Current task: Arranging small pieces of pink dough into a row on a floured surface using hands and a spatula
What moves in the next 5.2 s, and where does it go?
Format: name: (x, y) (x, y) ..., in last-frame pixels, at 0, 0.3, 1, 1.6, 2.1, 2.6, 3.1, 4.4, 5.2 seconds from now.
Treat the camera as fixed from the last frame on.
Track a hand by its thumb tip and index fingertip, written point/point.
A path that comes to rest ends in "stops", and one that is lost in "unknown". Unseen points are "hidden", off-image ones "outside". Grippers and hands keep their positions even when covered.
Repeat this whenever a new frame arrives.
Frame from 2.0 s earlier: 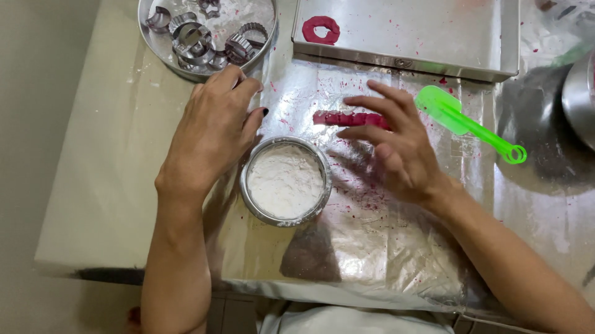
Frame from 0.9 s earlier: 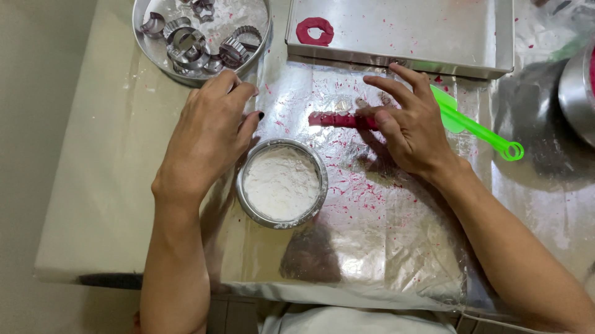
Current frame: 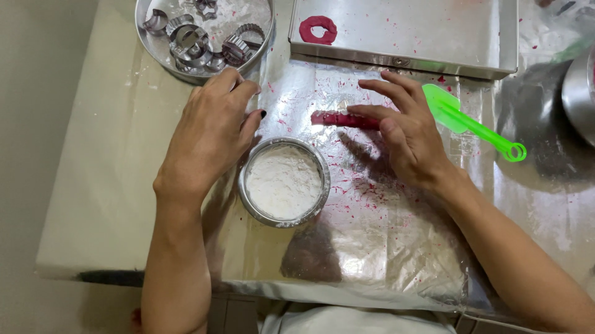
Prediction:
right hand: (388, 118)/(351, 108) (327, 204)/(315, 201) (405, 96)/(375, 110) (394, 103)/(370, 109) (342, 190)/(316, 167) (394, 119)/(361, 123) (395, 102)/(376, 108) (423, 91)/(390, 107) (400, 105)/(397, 120)

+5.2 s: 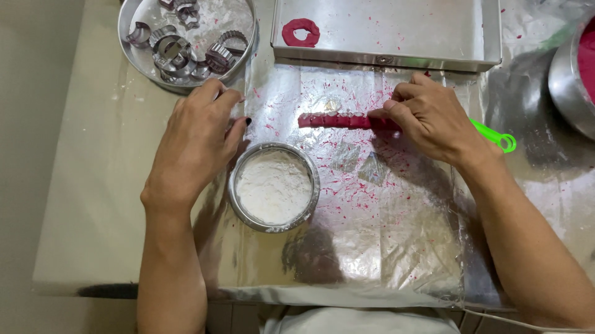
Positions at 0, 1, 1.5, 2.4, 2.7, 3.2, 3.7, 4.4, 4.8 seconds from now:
right hand: (387, 103)/(386, 118) (325, 198)/(305, 176) (346, 164)/(330, 147) (414, 135)/(388, 117) (405, 137)/(385, 118) (398, 139)/(386, 133) (401, 138)/(394, 134) (301, 247)/(298, 204) (310, 232)/(300, 185)

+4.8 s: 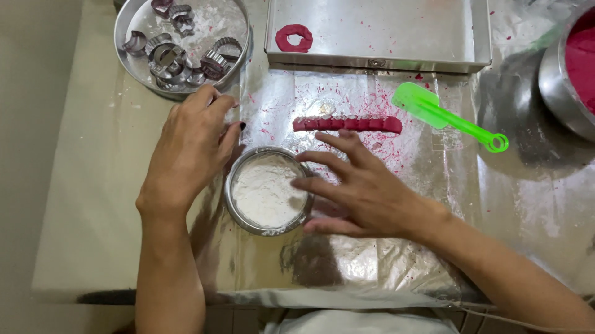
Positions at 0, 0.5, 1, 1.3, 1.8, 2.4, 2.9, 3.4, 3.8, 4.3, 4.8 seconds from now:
right hand: (306, 234)/(295, 188) (426, 152)/(393, 115) (424, 153)/(393, 121) (419, 154)/(387, 121) (422, 149)/(394, 114) (424, 151)/(396, 116) (412, 115)/(409, 107) (409, 105)/(408, 100) (408, 112)/(405, 105) stops

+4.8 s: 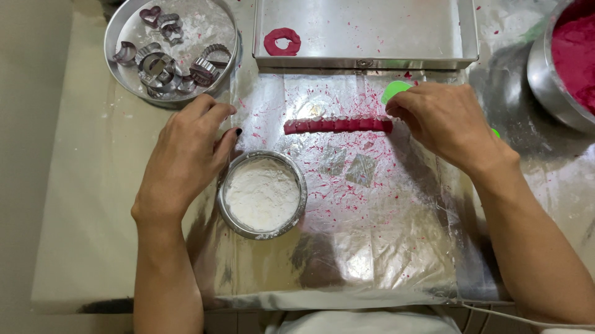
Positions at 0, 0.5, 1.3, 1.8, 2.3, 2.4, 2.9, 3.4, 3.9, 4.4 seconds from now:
right hand: (400, 110)/(393, 107) (387, 118)/(385, 112) (391, 116)/(385, 108) (391, 116)/(389, 110) (376, 123)/(371, 106) (370, 121)/(371, 107) (374, 118)/(377, 108) (374, 119)/(374, 106) (374, 114)/(377, 109) (359, 111)/(364, 103)

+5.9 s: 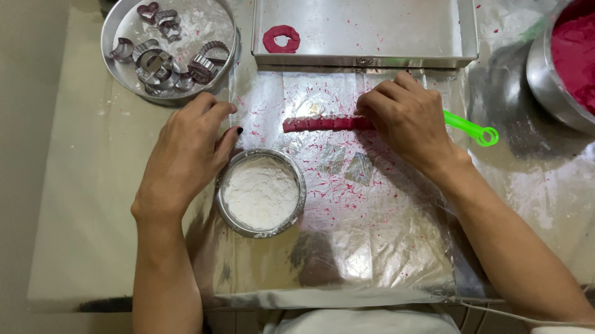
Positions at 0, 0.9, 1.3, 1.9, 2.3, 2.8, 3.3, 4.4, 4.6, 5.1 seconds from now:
small metal bowl of flour: (261, 193) (261, 193) (261, 193) (261, 193) (261, 193) (261, 193) (261, 193) (214, 149) (170, 135) (115, 118)
left hand: (234, 130)/(232, 108) (233, 132)/(232, 108) (234, 131)/(232, 110) (232, 131)/(229, 109) (229, 129)/(225, 112) (229, 129)/(226, 109) (240, 141)/(240, 116) (180, 131)/(186, 124) (129, 131)/(138, 119) (75, 136)/(85, 130)
right hand: (358, 108)/(367, 105) (342, 119)/(344, 109) (338, 116)/(345, 107) (317, 113)/(327, 107) (293, 123)/(305, 105) (309, 122)/(328, 110) (367, 108)/(394, 122) (367, 105)/(391, 118) (367, 105)/(394, 121) (364, 107)/(387, 120)

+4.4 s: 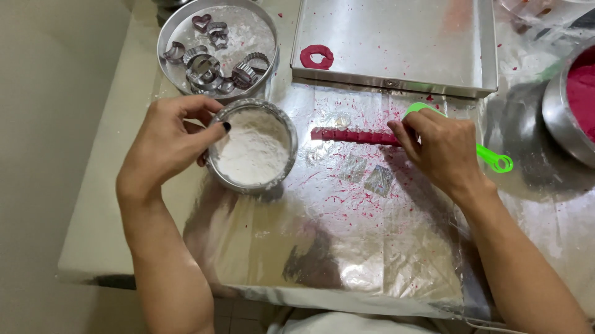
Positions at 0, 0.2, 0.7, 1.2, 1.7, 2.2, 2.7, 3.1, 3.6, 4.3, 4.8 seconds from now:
small metal bowl of flour: (252, 146) (213, 129) (163, 110) stops
green plastic spatula: (482, 153) (482, 153) (482, 153) (482, 153) (482, 153) (476, 137) stops
left hand: (223, 127)/(229, 121) (178, 122)/(186, 112) (124, 122)/(133, 118) (123, 99)/(101, 98) (279, 106)/(272, 110) (341, 126)/(334, 132) (322, 132)/(322, 121) (307, 141)/(317, 117) (299, 144)/(317, 114) (294, 141)/(322, 106) (296, 144)/(319, 113)
right hand: (391, 123)/(412, 136) (391, 123)/(415, 139) (387, 124)/(408, 138) (385, 133)/(385, 125) (437, 139)/(433, 121) (465, 149)/(490, 152) (480, 135)/(493, 127) (364, 155)/(361, 130) (325, 169)/(325, 131) stops

